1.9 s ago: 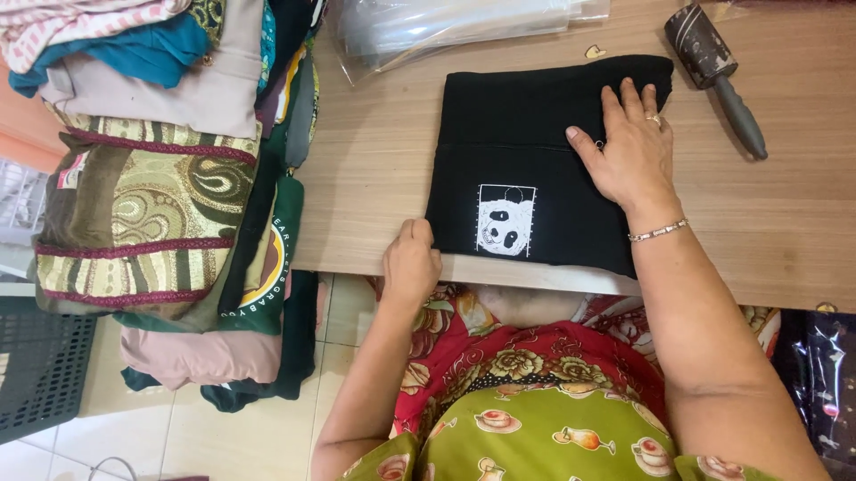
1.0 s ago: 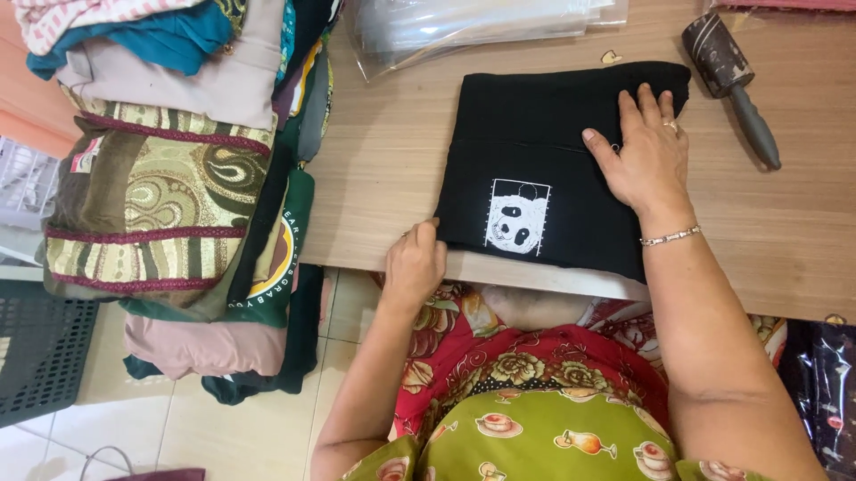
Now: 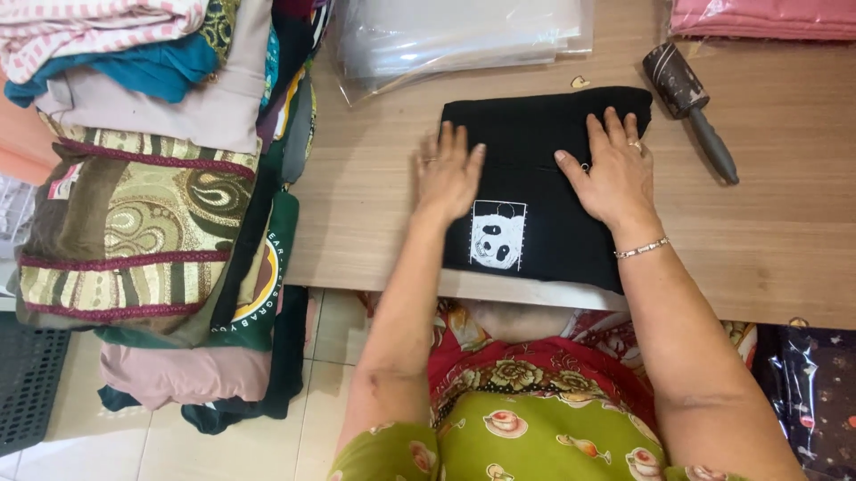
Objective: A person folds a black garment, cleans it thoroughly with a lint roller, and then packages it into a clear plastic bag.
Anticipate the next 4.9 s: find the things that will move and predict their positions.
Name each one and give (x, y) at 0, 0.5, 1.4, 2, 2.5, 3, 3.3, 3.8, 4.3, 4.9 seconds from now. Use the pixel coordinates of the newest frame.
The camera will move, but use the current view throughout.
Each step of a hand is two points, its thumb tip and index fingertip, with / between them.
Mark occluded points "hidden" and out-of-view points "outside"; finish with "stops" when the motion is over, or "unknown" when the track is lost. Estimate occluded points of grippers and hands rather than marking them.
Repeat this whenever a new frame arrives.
clear plastic bag: hidden hidden hidden hidden (461, 49) (481, 135) (502, 179) (497, 191) (506, 189) (505, 201)
left hand: (482, 150)/(461, 134) (534, 134)/(499, 120) (533, 143)/(495, 125) (393, 61)/(408, 79) (409, 92)/(408, 94) (430, 100)/(430, 69) (433, 152)/(429, 141) (535, 198)/(501, 161) (523, 193)/(531, 167) (550, 205)/(521, 173)
right hand: (558, 157)/(591, 122) (559, 155)/(593, 122) (552, 127)/(581, 99) (550, 128)/(576, 104) (549, 126)/(576, 105) (626, 84)/(587, 83) (546, 134)/(542, 126) (554, 176)/(551, 175) (553, 177)/(548, 178) (564, 204)/(560, 201)

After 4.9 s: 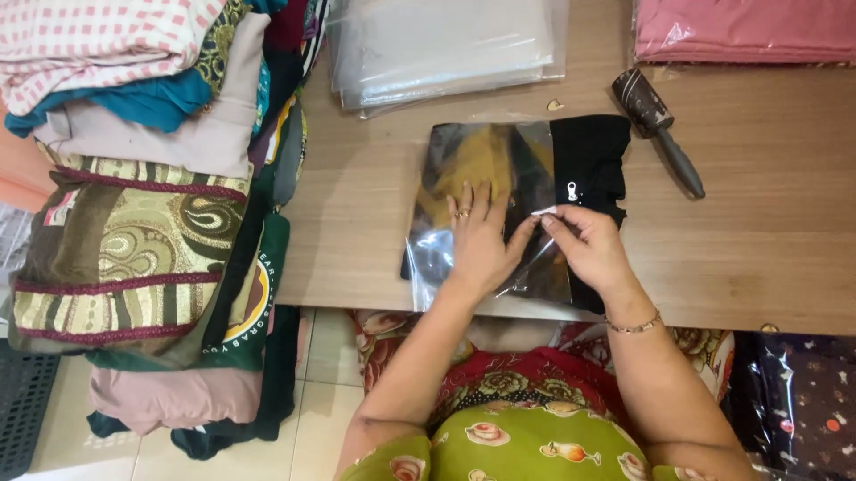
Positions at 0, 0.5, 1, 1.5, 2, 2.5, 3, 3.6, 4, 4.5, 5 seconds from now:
clear plastic bag: (490, 216) (492, 215) (507, 225) (508, 223) (511, 246) (523, 244) (524, 247) (521, 248) stops
left hand: (532, 220)/(505, 190) (509, 210)/(498, 202) (473, 196)/(491, 179) (438, 202)/(440, 198) (438, 193)/(423, 178) (466, 163)/(463, 163) (461, 163)/(462, 171) (453, 149)/(463, 165) (443, 138)/(466, 163) (458, 160)/(461, 169) (460, 158)/(464, 169)
right hand: (546, 218)/(542, 216) (545, 218)/(541, 224) (572, 227)/(574, 201) (575, 210)/(595, 172) (588, 216)/(595, 181) (528, 160)/(538, 129) (512, 157)/(515, 143) (510, 166)/(514, 155) (505, 164)/(506, 160) (487, 193)/(494, 170) (490, 178)/(501, 181)

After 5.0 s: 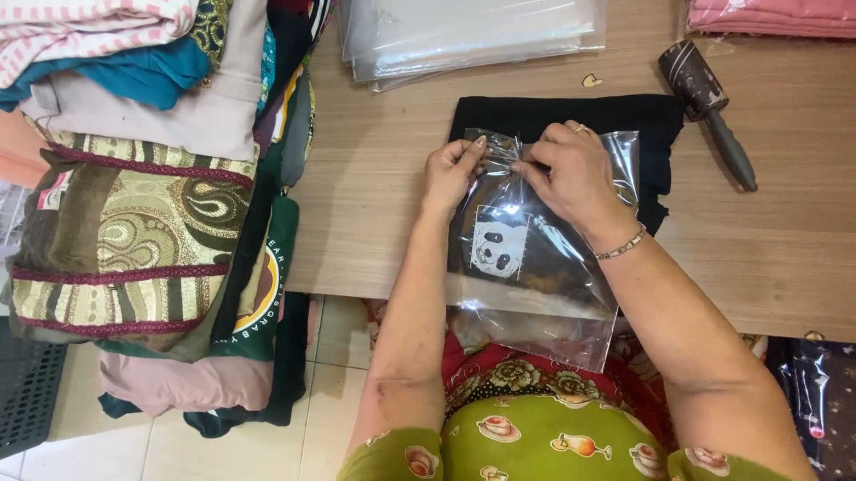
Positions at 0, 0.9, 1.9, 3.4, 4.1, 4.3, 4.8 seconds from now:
clear plastic bag: (540, 243) (537, 230) (493, 179) (569, 146) (562, 137) (558, 129) (569, 145)
left hand: (483, 141)/(487, 153) (468, 137)/(475, 141) (537, 150)/(538, 174) (469, 155)/(475, 148) (465, 147)/(432, 127) (460, 152)/(416, 88) (489, 160)/(476, 114)
right hand: (517, 166)/(529, 168) (585, 138)/(593, 136) (533, 189)/(536, 187) (667, 118)/(679, 121) (648, 148)/(653, 148) (665, 153)/(669, 149) (693, 163)/(685, 179)

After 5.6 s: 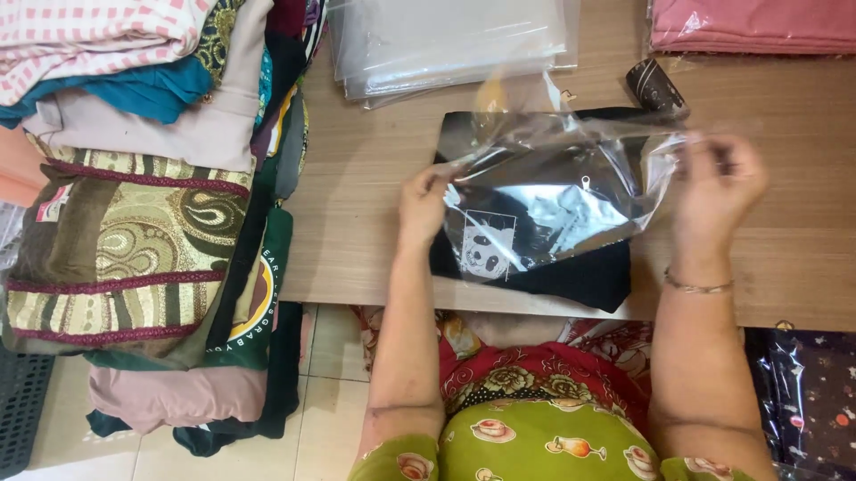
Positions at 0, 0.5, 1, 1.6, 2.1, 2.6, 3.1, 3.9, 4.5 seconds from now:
clear plastic bag: (555, 180) (545, 163) (572, 174) (585, 164) (579, 179) (569, 188) (565, 188) (535, 177) (538, 187)
left hand: (447, 174)/(461, 170) (468, 182)/(447, 150) (426, 167)/(428, 163) (451, 177)/(463, 169) (495, 208)/(486, 188) (451, 183)/(463, 172) (464, 217)/(467, 216) (438, 230)/(411, 177) (508, 213)/(481, 171)
right hand: (687, 133)/(694, 139) (676, 154)/(681, 146) (701, 143)/(702, 136) (605, 180)/(667, 128) (492, 226)/(494, 205) (497, 250)/(514, 197) (500, 238)/(520, 185) (543, 237)/(571, 195) (622, 189)/(655, 171)

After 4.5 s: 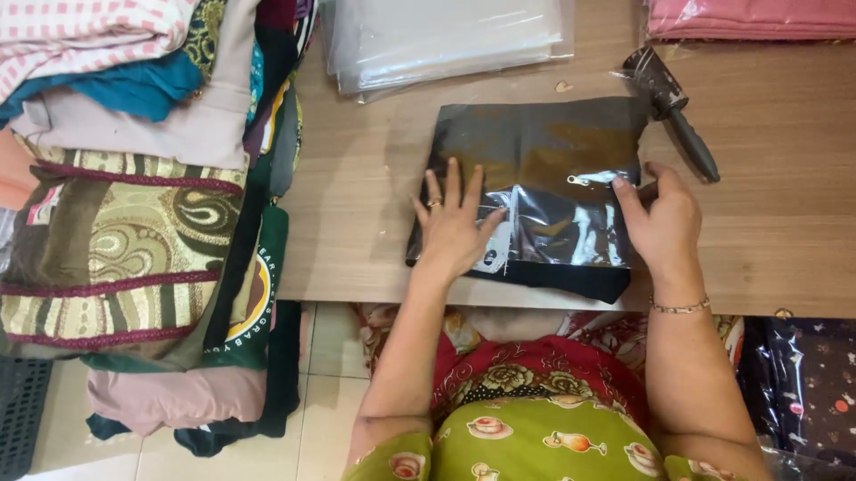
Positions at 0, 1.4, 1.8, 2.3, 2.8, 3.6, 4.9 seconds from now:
clear plastic bag: (535, 180) (483, 203) (478, 192) (415, 201) (492, 191) (474, 189) (399, 179)
left hand: (506, 208)/(478, 166) (524, 236)/(532, 224) (533, 249)/(525, 250) (354, 164)/(443, 147) (420, 228)/(373, 151) (435, 208)/(417, 205) (434, 191)/(436, 175)
right hand: (620, 181)/(652, 162) (559, 231)/(565, 209) (541, 219)/(529, 196) (476, 287)/(468, 274) (528, 219)/(520, 218) (532, 199)/(523, 197) (494, 149)/(509, 93)

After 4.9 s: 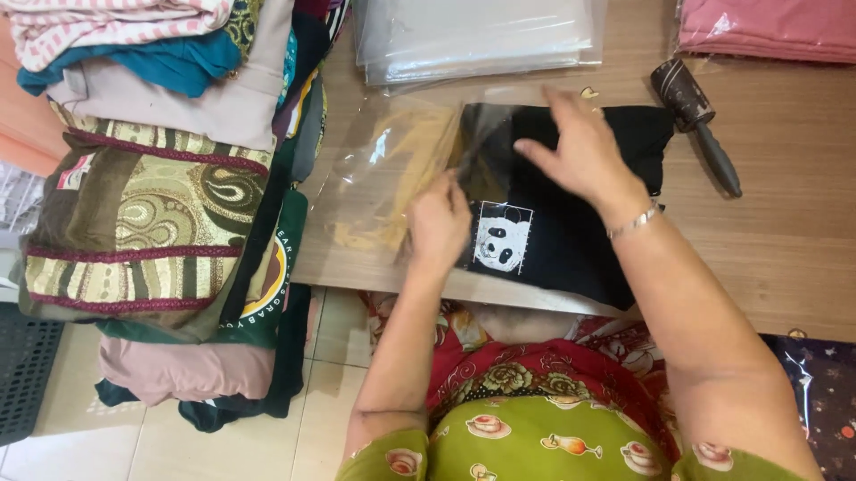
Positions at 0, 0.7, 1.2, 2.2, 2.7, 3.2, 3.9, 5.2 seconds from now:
folded black garment with panda print: (556, 198) (581, 229) (626, 246) (614, 257) (608, 261) (602, 263) (583, 263) (573, 255)
clear plastic bag: (421, 174) (417, 172) (418, 165) (440, 164) (418, 157) (422, 158) (435, 156) (428, 148)
left hand: (455, 188)/(458, 173) (444, 197)/(453, 183) (487, 192)/(459, 190) (504, 176)/(497, 178) (482, 187)/(480, 182) (479, 187)/(474, 179) (476, 169)/(472, 168) (472, 170)/(480, 165)
right hand: (518, 151)/(538, 97) (549, 182)/(587, 159) (611, 195)/(617, 182) (600, 217)/(601, 192) (568, 237)/(570, 200) (640, 222)/(673, 165) (615, 221)/(629, 166) (575, 184)/(595, 185)

